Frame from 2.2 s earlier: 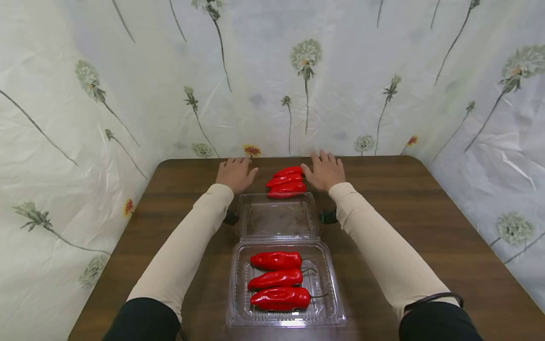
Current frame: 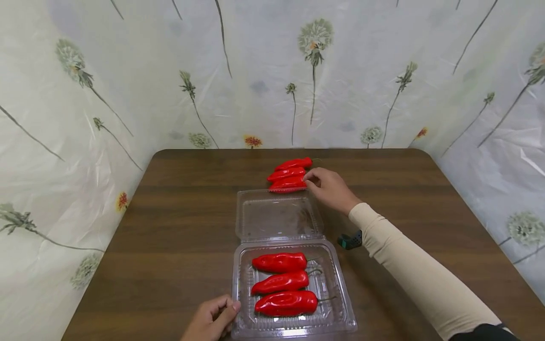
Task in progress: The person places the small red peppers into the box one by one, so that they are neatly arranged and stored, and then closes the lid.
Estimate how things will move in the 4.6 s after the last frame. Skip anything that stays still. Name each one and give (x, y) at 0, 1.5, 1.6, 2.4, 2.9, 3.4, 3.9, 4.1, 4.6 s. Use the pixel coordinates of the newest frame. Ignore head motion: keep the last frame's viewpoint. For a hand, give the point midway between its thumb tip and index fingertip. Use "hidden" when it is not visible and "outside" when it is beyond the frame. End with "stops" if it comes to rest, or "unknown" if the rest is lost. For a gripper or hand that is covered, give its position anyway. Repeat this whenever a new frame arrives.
small red pepper: (288, 186) (285, 181) (285, 181) (290, 177) (291, 187) (294, 195) (292, 212) (292, 218) (287, 231)
right hand: (314, 182) (300, 180) (300, 180) (303, 178) (305, 188) (308, 196) (305, 212) (305, 218) (301, 231)

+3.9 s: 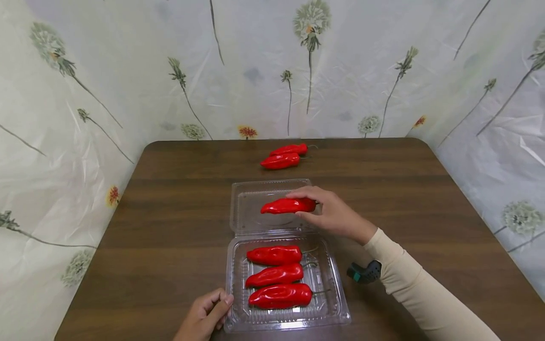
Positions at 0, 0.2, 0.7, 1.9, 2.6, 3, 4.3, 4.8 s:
small red pepper: (289, 206) (288, 212) (283, 226) (275, 256) (276, 262) stops
right hand: (302, 206) (302, 212) (297, 225) (288, 253) (289, 258) (292, 256) (302, 218) (301, 204)

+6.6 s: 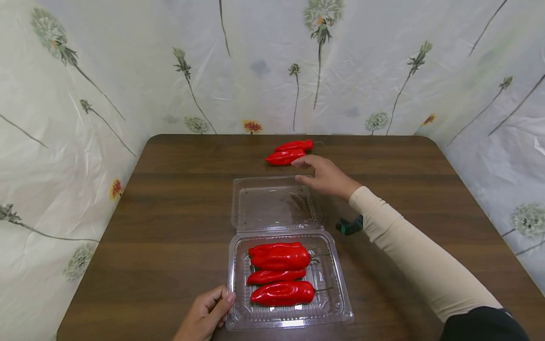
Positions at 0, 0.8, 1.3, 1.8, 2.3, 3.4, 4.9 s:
right hand: (305, 173) (300, 163) (299, 160) stops

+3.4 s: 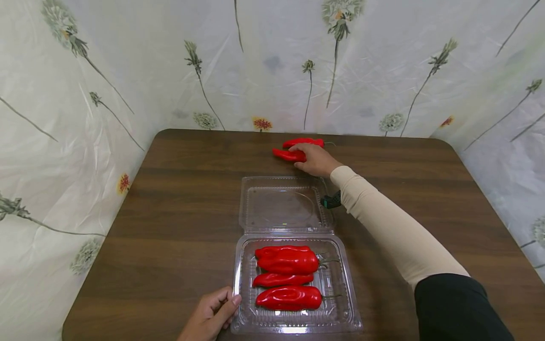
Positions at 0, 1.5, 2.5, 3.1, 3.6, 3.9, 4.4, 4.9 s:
small red pepper: (290, 155) (293, 157) (296, 158) (294, 161) (294, 164) (294, 168) (294, 179) (296, 196)
right hand: (302, 159) (306, 159) (307, 161) (306, 164) (306, 167) (306, 171) (306, 182) (307, 199)

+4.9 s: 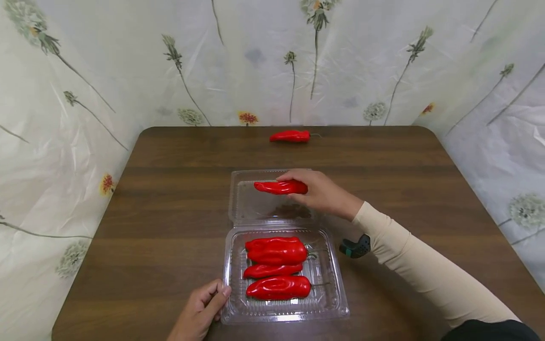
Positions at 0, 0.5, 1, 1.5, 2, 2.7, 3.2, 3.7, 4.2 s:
small red pepper: (282, 188) (280, 207) (278, 226) (275, 253) (272, 268) (271, 275) (272, 278) (273, 280) (278, 279)
right hand: (293, 190) (292, 210) (291, 229) (288, 253) (288, 266) (287, 275) (289, 276) (288, 281) (292, 253)

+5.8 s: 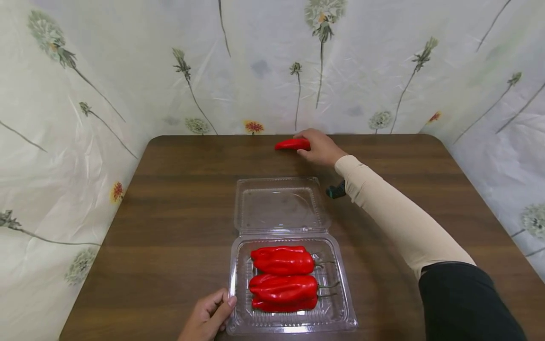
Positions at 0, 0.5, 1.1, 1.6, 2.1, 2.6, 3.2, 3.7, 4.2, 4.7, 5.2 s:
small red pepper: (294, 144) (291, 145) (291, 145) (291, 146) (291, 147) (292, 156) (294, 190) (295, 228) (288, 280) (285, 312) (283, 313)
right hand: (306, 146) (304, 145) (304, 146) (305, 147) (305, 147) (305, 158) (305, 192) (306, 229) (302, 274) (298, 305) (295, 311)

